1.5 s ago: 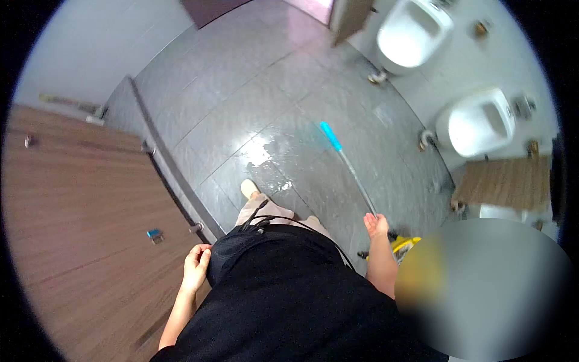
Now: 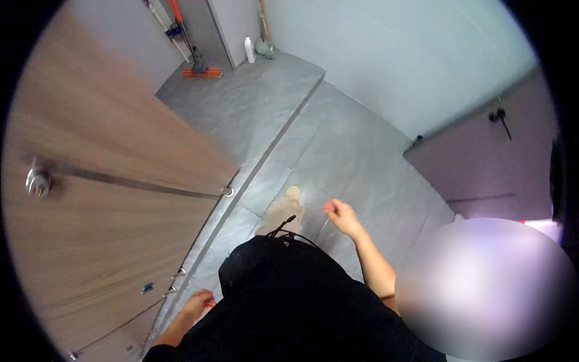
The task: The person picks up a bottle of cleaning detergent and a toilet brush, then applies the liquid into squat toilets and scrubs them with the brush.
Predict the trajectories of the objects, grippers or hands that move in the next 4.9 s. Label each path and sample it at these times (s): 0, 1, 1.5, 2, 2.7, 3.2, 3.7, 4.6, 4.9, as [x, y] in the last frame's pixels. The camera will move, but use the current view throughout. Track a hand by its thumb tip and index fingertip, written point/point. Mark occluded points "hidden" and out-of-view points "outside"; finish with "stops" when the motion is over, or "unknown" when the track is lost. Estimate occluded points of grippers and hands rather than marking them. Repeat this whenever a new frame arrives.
white detergent bottle: [250, 51] [250, 51] [251, 52] [272, 58] [340, 88] [376, 120] [330, 136] [101, 290] [63, 284]
long wooden-handled toilet brush: [265, 20] [265, 20] [265, 20] [265, 20] outside outside [248, 121] [226, 185] [239, 179]
left hand: [206, 283]/[207, 287] [250, 62]/[245, 65] [250, 30]/[235, 30] unknown
right hand: [321, 196]/[323, 195] outside outside unknown

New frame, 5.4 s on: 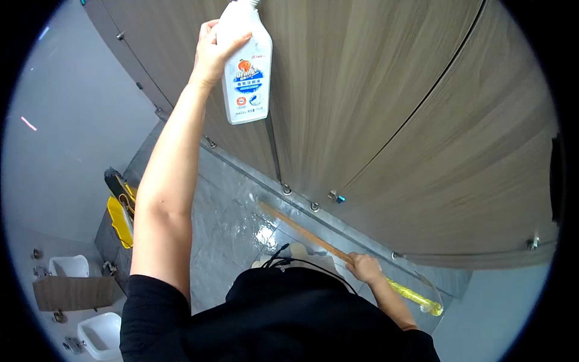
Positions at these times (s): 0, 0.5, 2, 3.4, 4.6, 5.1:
white detergent bottle: [246, 63] [233, 105] [189, 98] [253, 44] [247, 37] outside
long wooden-handled toilet brush: [337, 252] [338, 253] [264, 151] [236, 133] [242, 130] [251, 127]
wooden stall door: [176, 59] [193, 86] [264, 53] stops
left hand: [242, 18]/[231, 11] [236, 102]/[228, 81] [187, 97]/[191, 95] [261, 43]/[262, 41] [255, 37]/[256, 35] outside
right hand: [342, 254]/[347, 249] [332, 241]/[336, 238] [241, 111]/[248, 112] [237, 84]/[241, 91] [246, 80]/[246, 86] [245, 79]/[254, 83]

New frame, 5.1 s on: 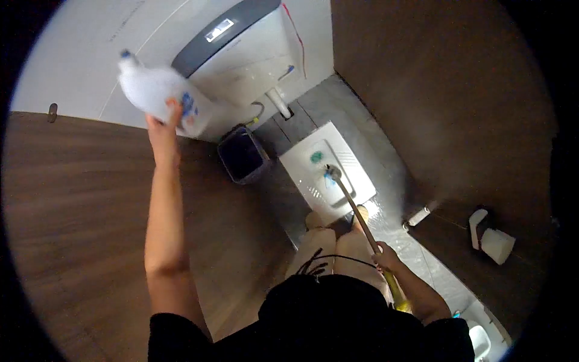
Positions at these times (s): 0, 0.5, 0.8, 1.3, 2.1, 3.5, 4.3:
white detergent bottle: [165, 96] [170, 36] [169, 46] hidden hidden hidden hidden
long wooden-handled toilet brush: [367, 233] [358, 223] [337, 216] [333, 213] [324, 202] [341, 237] [328, 224]
left hand: [172, 82]/[157, 76] [184, 30]/[167, 29] [289, 179]/[282, 174] [319, 262]/[332, 260] [317, 264]/[322, 265] [339, 287]/[340, 287] [326, 281]/[328, 279]
right hand: [366, 241]/[368, 228] [357, 227]/[357, 215] [331, 208]/[333, 203] [322, 208]/[329, 202] [317, 211]/[321, 204] [329, 227]/[333, 222] [318, 219]/[324, 214]

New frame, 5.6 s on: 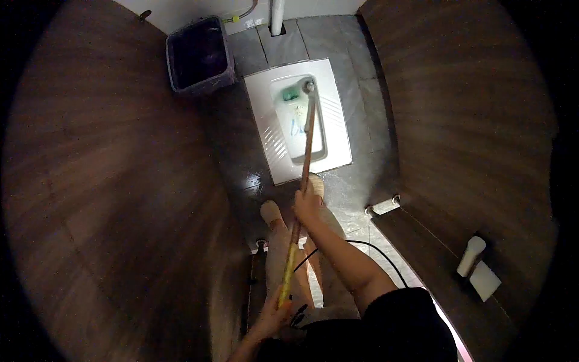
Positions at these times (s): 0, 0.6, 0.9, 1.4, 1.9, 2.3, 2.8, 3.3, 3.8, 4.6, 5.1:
long wooden-handled toilet brush: [301, 195] [300, 189] [291, 211] [296, 215] [301, 230] [295, 222] [296, 208] [282, 237] [288, 226] [292, 210] [291, 213]
left hand: [285, 280]/[284, 273] [295, 277]/[297, 274] [271, 304]/[279, 300] [277, 306]/[280, 296] [273, 319]/[270, 305] [279, 309]/[279, 299] [280, 297]/[280, 286] [266, 323]/[267, 313] [268, 324]/[264, 306] [261, 304]/[268, 298] [269, 292]/[278, 288]
right hand: [289, 173]/[294, 166] [288, 171]/[295, 162] [275, 195]/[289, 183] [276, 202]/[286, 190] [285, 209]/[295, 198] [278, 199]/[289, 192] [280, 186]/[289, 178] [273, 211]/[282, 202] [274, 201]/[284, 196] [277, 182]/[286, 177] [276, 178]/[284, 170]

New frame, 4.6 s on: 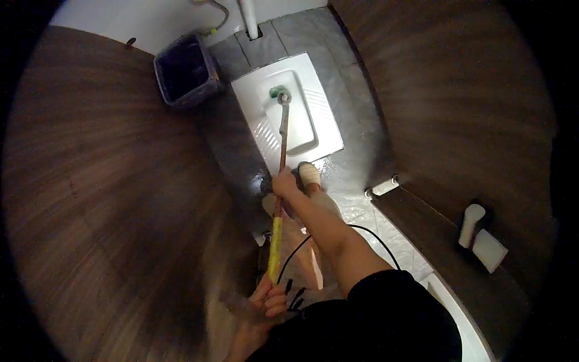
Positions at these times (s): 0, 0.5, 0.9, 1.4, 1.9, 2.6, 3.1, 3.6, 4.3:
long wooden-handled toilet brush: [280, 188] [279, 190] [275, 181] [279, 186] [287, 209] [267, 216] [269, 198] [275, 190] [277, 181]
left hand: [255, 278]/[262, 272] [260, 263]/[269, 259] [264, 263]/[268, 255] [265, 276]/[266, 269] [258, 298]/[261, 293] [235, 304]/[242, 298] [244, 277]/[252, 273] [253, 275]/[257, 271] [257, 269]/[264, 265]
right hand: [266, 167]/[275, 162] [265, 163]/[272, 156] [264, 155]/[270, 152] [263, 174]/[271, 166] [268, 185]/[277, 177] [252, 196]/[262, 188] [261, 172]/[266, 168] [264, 172]/[271, 166] [262, 164]/[270, 157]

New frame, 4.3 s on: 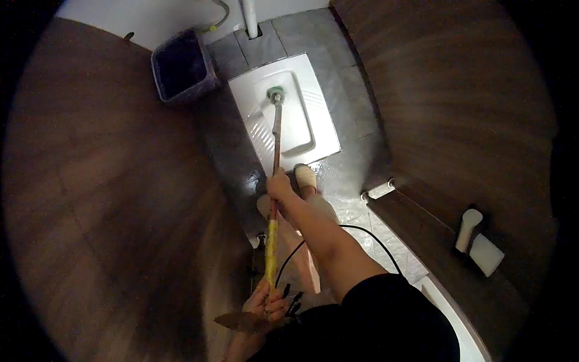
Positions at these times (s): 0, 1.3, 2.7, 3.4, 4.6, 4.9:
left hand: [256, 277]/[263, 272] [282, 262]/[281, 260] [264, 275]/[265, 267] [274, 250]/[268, 238] [271, 289]/[273, 278] [262, 290]/[266, 280]
right hand: [259, 168]/[268, 161] [274, 160]/[277, 156] [260, 169]/[268, 157] [267, 163]/[268, 160] [262, 171]/[269, 158] [255, 173]/[260, 162]

